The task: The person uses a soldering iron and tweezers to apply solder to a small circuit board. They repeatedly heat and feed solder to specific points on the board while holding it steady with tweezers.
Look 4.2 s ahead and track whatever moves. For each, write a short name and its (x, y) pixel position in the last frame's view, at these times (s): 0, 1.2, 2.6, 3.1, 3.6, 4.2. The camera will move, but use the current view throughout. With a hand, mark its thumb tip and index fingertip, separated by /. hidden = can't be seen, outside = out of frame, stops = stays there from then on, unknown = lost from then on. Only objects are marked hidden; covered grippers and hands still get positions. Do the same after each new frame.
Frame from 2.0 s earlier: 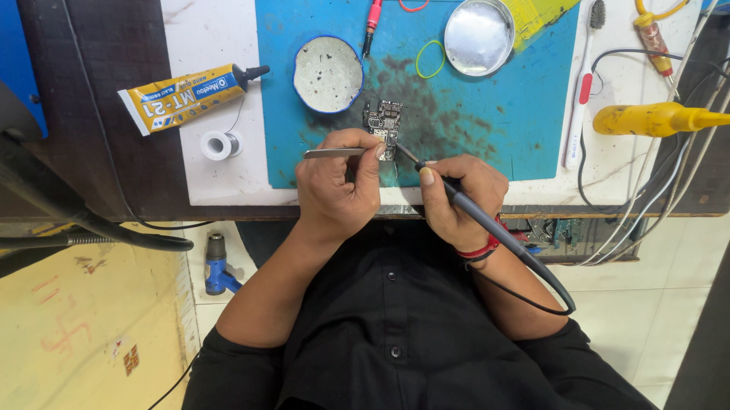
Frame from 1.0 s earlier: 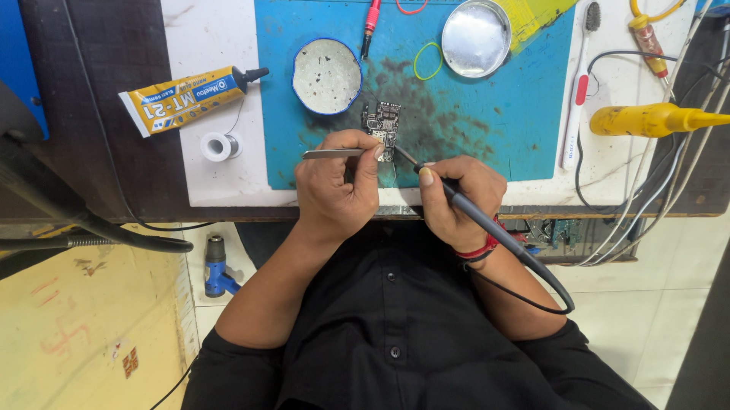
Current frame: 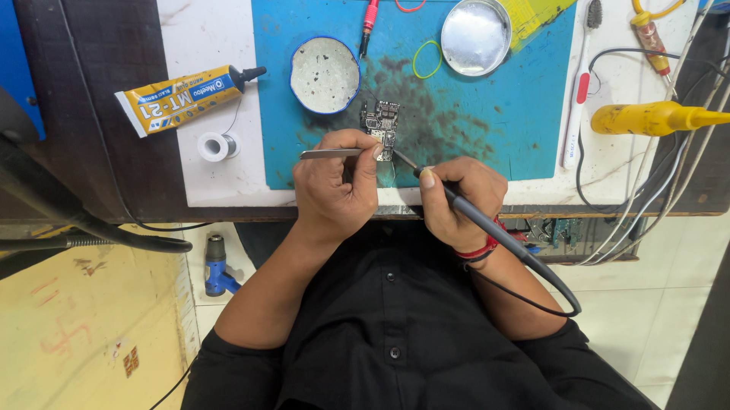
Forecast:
soldering iron with grey-black handle: (459, 202) (458, 202) (455, 200) (451, 187) (401, 160) (448, 165)
metal tweezers: (341, 153) (342, 152) (342, 152) (311, 140) (288, 130) (331, 138)
left hand: (376, 145)/(370, 143) (376, 147)/(371, 146) (377, 145)/(370, 146) (351, 133)/(338, 123) (318, 121)/(304, 110) (368, 134)/(359, 126)
right hand: (426, 170)/(436, 178) (425, 169)/(435, 177) (423, 169)/(432, 171) (422, 156)/(430, 139) (366, 145)/(401, 89) (424, 150)/(454, 111)

